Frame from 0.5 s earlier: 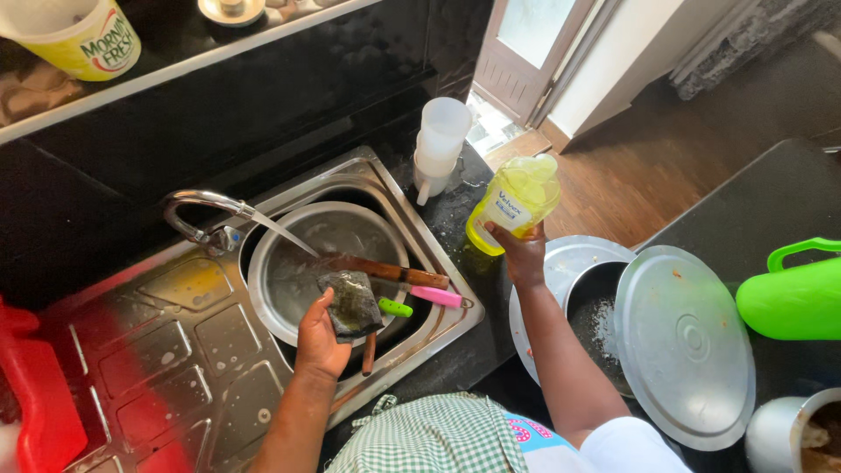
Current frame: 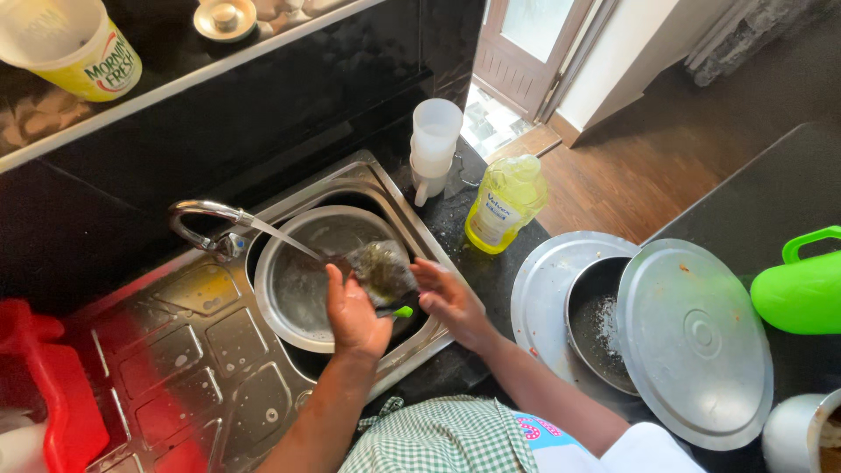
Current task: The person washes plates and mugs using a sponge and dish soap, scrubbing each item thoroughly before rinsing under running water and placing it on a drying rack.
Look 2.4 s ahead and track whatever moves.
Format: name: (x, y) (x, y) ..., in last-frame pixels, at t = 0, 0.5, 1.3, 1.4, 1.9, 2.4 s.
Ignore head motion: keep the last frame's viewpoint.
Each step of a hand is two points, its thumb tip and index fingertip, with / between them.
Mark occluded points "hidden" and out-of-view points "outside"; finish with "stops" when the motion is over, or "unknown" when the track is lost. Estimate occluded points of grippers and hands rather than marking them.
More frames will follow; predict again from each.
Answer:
dark scouring sponge: (381, 271) (438, 249) (422, 249) (417, 245) (399, 234) (392, 225)
translucent white plastic tumbler: (435, 131) (435, 131) (313, 258) (294, 266) (299, 249) (299, 269)
left hand: (333, 274)/(367, 256) (445, 173)/(374, 127) (308, 251)/(286, 236) (289, 257)/(270, 249) (300, 236)/(291, 241) (324, 278)/(275, 258)
right hand: (417, 307)/(417, 266) (447, 263)/(435, 255) (432, 272)/(430, 251) (430, 268)/(428, 250) (425, 233)/(414, 227) (411, 222)/(406, 218)

